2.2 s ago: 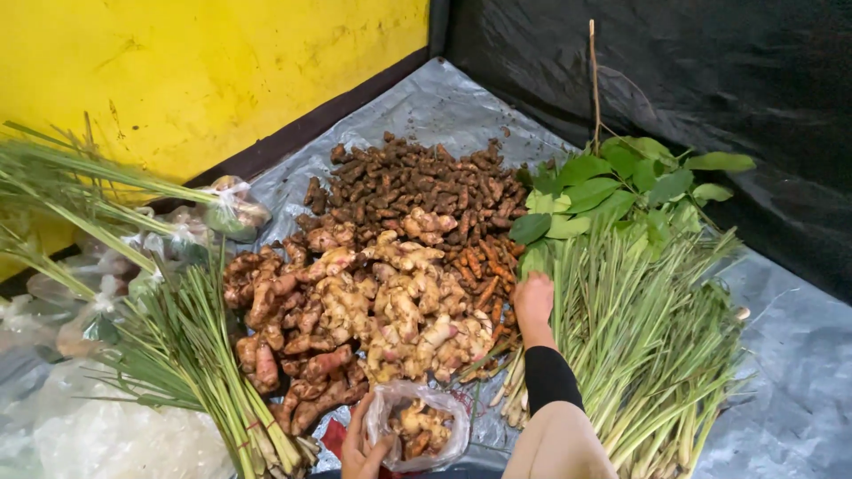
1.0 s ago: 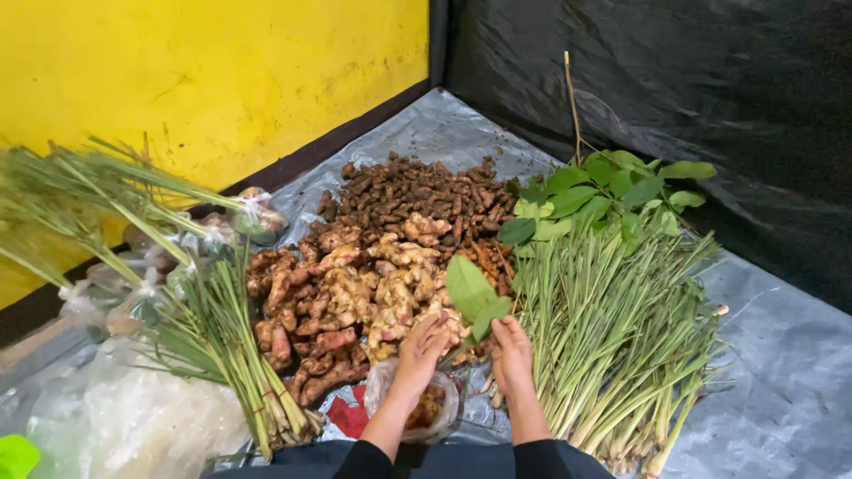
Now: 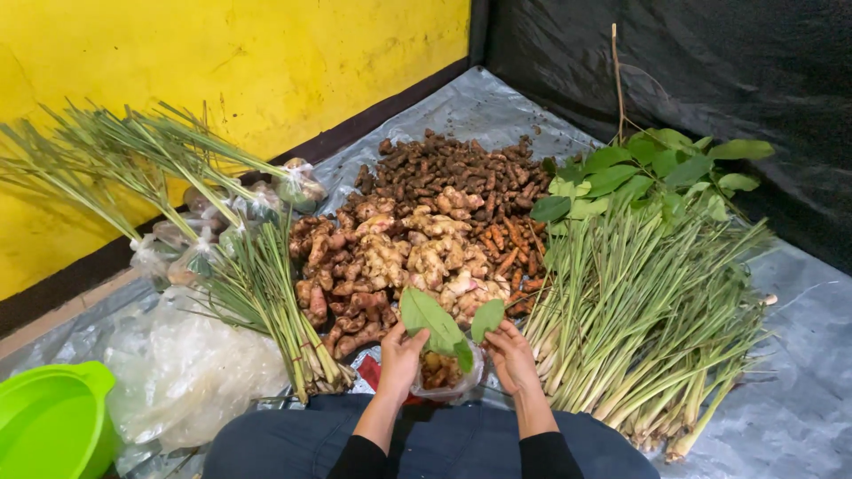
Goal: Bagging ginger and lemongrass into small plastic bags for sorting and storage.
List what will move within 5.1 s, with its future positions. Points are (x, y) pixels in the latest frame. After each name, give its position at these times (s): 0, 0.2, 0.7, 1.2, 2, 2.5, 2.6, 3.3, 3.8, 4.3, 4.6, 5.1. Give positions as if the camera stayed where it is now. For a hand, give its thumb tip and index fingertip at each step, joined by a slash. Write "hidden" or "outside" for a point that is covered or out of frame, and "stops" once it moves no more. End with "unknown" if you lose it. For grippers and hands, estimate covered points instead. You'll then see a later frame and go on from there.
clear plastic bag of ginger and spices: (446, 374) (446, 374) (446, 374) (446, 374) (437, 367) (438, 359) (436, 360) (437, 362) (440, 359) (436, 361) (433, 363) (444, 366)
small bunch of green leaves: (439, 323) (439, 335) (438, 348) (449, 348) (447, 349) (428, 365) (428, 364) (437, 368) (439, 367) (441, 366) (437, 368) hidden
small bundle of lemongrass stalks: hidden hidden hidden hidden hidden hidden hidden hidden hidden (303, 308) (364, 256) (472, 272)
left hand: (427, 329)/(425, 314) (430, 340)/(428, 323) (429, 340)/(430, 328) (442, 345)/(442, 341) (432, 363)/(407, 350) (412, 351)/(403, 330) (409, 351)/(398, 331) (314, 337)/(300, 330) (318, 334)/(309, 338) (324, 334)/(313, 328) (384, 325)/(379, 312) (442, 338)/(420, 315)
right hand: (487, 332)/(488, 318) (476, 336)/(490, 308) (452, 344)/(449, 349) (467, 336)/(459, 336) (458, 349)/(451, 344) (429, 363)/(421, 343) (430, 366)/(427, 342) (447, 350)/(444, 345) (451, 350)/(446, 353) (465, 340)/(456, 349) (450, 347)/(447, 331) (446, 353)/(450, 333)

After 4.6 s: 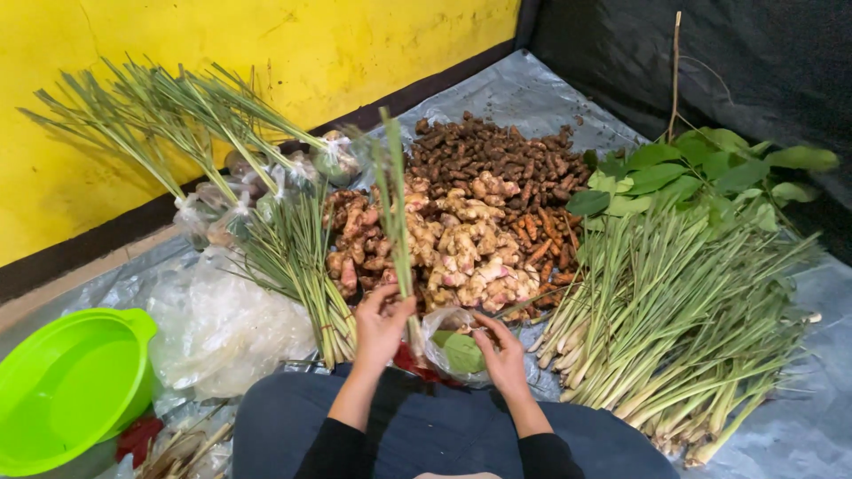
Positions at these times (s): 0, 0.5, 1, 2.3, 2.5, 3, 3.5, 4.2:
clear plastic bag of ginger and spices: (455, 346) (466, 350) (449, 348) (454, 354) (449, 361) (436, 365) stops
small bundle of lemongrass stalks: (398, 233) (504, 259) (508, 276) (448, 286) (472, 276) (461, 283) (497, 295) (488, 292)
left hand: (413, 304)/(408, 291) (468, 322)/(448, 297) (434, 333)/(436, 336) (438, 335)/(431, 334) (441, 332)/(432, 336) (436, 322)/(435, 325) (445, 348)/(453, 328) (433, 348)/(424, 333)
right hand: (476, 332)/(473, 315) (469, 338)/(476, 318) (442, 343)/(452, 337) (483, 331)/(482, 308) (454, 341)/(455, 313) (451, 343)/(445, 330) (432, 347)/(427, 342) (437, 340)/(443, 344)

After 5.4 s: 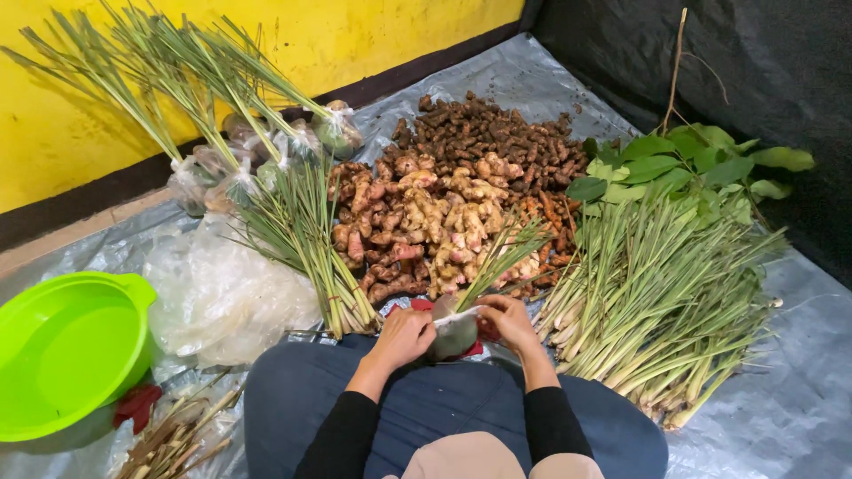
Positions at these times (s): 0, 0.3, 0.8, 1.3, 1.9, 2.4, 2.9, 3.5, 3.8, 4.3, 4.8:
clear plastic bag of ginger and spices: (453, 331) (453, 328) (447, 329) (441, 342) (441, 341) (439, 335) (436, 334) (433, 327) (412, 304) (317, 261) (219, 223)
small bundle of lemongrass stalks: (495, 267) (500, 268) (495, 268) (473, 269) (475, 265) (469, 259) (472, 265) (462, 253) (424, 222) (266, 188) (119, 168)
left hand: (434, 327)/(423, 335) (435, 336)/(422, 344) (445, 341)/(427, 304) (440, 340)/(432, 334) (430, 313)/(437, 309) (435, 310)/(425, 308) (423, 310)/(426, 314) (421, 304)/(425, 301) (410, 302)/(403, 276) (316, 269)/(304, 259) (215, 229)/(204, 231)
right hand: (476, 313)/(474, 302) (490, 298)/(492, 291) (450, 340)/(459, 299) (435, 335)/(441, 326) (441, 328)/(446, 307) (447, 317)/(450, 310) (445, 315)/(450, 307) (441, 313)/(443, 303) (421, 290)/(422, 277) (315, 261)/(326, 225) (251, 249)/(263, 236)

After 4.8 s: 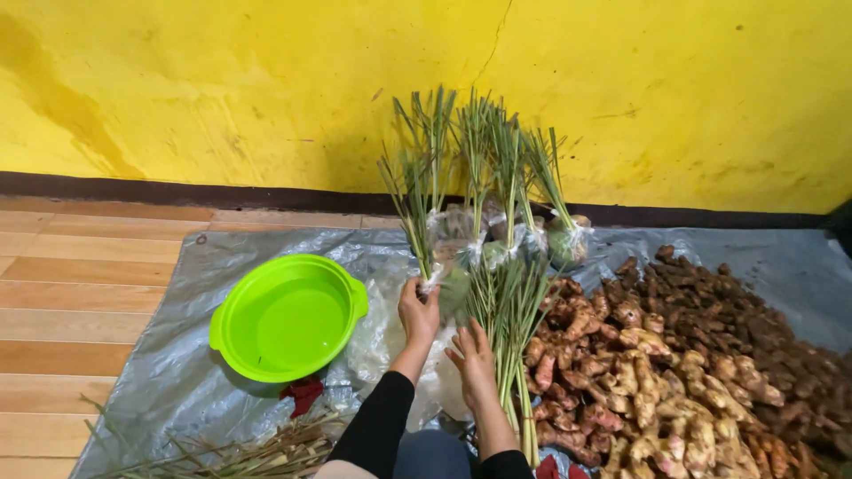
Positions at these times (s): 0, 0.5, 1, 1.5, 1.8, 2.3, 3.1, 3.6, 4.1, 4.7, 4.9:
clear plastic bag of ginger and spices: (445, 287) (413, 238) (404, 217) (411, 233) stops
small bundle of lemongrass stalks: (413, 217) (374, 179) (380, 160) (404, 163) stops
left hand: (436, 287)/(427, 284) (403, 241)/(394, 237) (396, 226)/(389, 218) (407, 245)/(396, 222) (418, 257)/(402, 233) (508, 323)/(507, 307) (574, 452)/(576, 443) (508, 391)/(508, 384) (471, 365)/(459, 356) (466, 370)/(458, 361) (468, 369)/(448, 356)
right hand: (463, 330)/(471, 318) (481, 309)/(479, 299) (479, 300)/(474, 293) (463, 296)/(458, 288) (466, 298)/(461, 289) (526, 348)/(507, 354) outside outside stops

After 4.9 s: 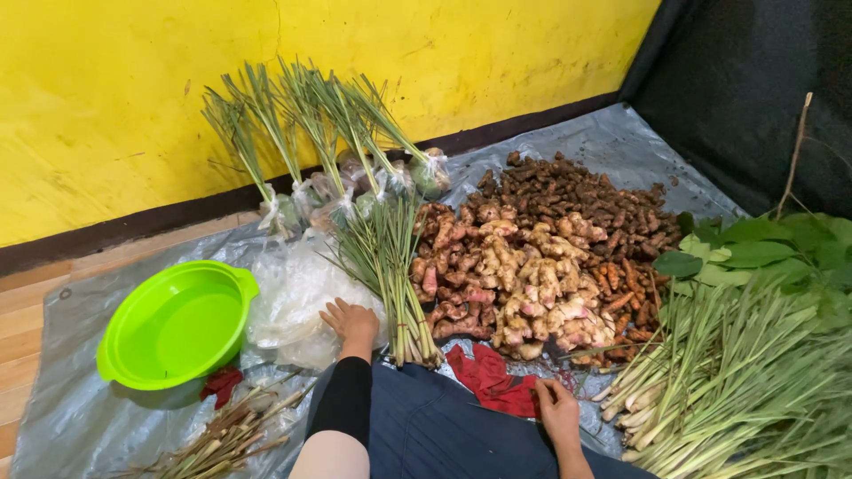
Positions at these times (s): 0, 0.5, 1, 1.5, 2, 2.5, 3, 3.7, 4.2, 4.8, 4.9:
small clear plastic bag: (319, 303) (440, 278) (489, 366) (494, 348) (508, 374) (488, 372) (502, 387) (501, 371) stops
left hand: (368, 309)/(350, 307) (468, 346)/(477, 323) (518, 440)/(512, 432) (483, 349)/(452, 309) (472, 346)/(481, 334) (491, 364)/(468, 367) (502, 379)/(497, 379) (477, 349)/(471, 334) (473, 367)/(478, 361) (476, 368)/(484, 368) (476, 374)/(481, 360)
right hand: (538, 383)/(535, 386) (543, 373)/(529, 375) (537, 385)/(534, 365) (542, 400)/(521, 396) (553, 376)/(529, 386) (502, 383)/(506, 381) (519, 378)/(511, 358) (542, 392)/(526, 378) (537, 381)/(532, 385) (544, 330)/(567, 322) (538, 326)/(566, 318)

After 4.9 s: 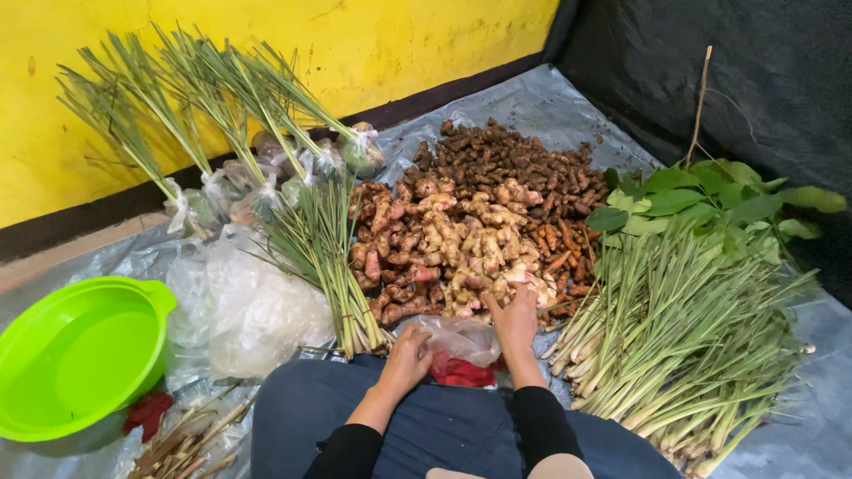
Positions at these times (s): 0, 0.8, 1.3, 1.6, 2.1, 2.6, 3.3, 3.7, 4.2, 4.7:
small clear plastic bag: (457, 341) (462, 344) (451, 342) (448, 350) (451, 354) (444, 357) (447, 353) (456, 351) (447, 347) (455, 350)
pale ginger piece: (520, 289) (526, 286) (454, 343) (448, 340) (447, 344) (428, 342) (447, 345) hidden hidden hidden
reddish-brown galangal piece: hidden hidden hidden hidden (417, 286) (416, 283) (454, 290) (472, 330) (447, 342) (458, 345)
left hand: (429, 353)/(433, 338) (429, 355)/(440, 325) (425, 349)/(443, 317) (427, 349)/(443, 320) (429, 347)/(437, 319) (439, 350)/(438, 336) (431, 348)/(437, 318) (426, 345)/(432, 311) (424, 339)/(433, 309) (432, 345)/(447, 314)
right hand: (485, 296)/(510, 285) (533, 297)/(537, 286) (453, 342)/(448, 333) (463, 343)/(468, 330) (463, 329)/(464, 324) (421, 302)/(401, 258) (460, 299)/(468, 282) (493, 323)/(507, 314) (454, 348)/(450, 334) (467, 363)/(481, 326)

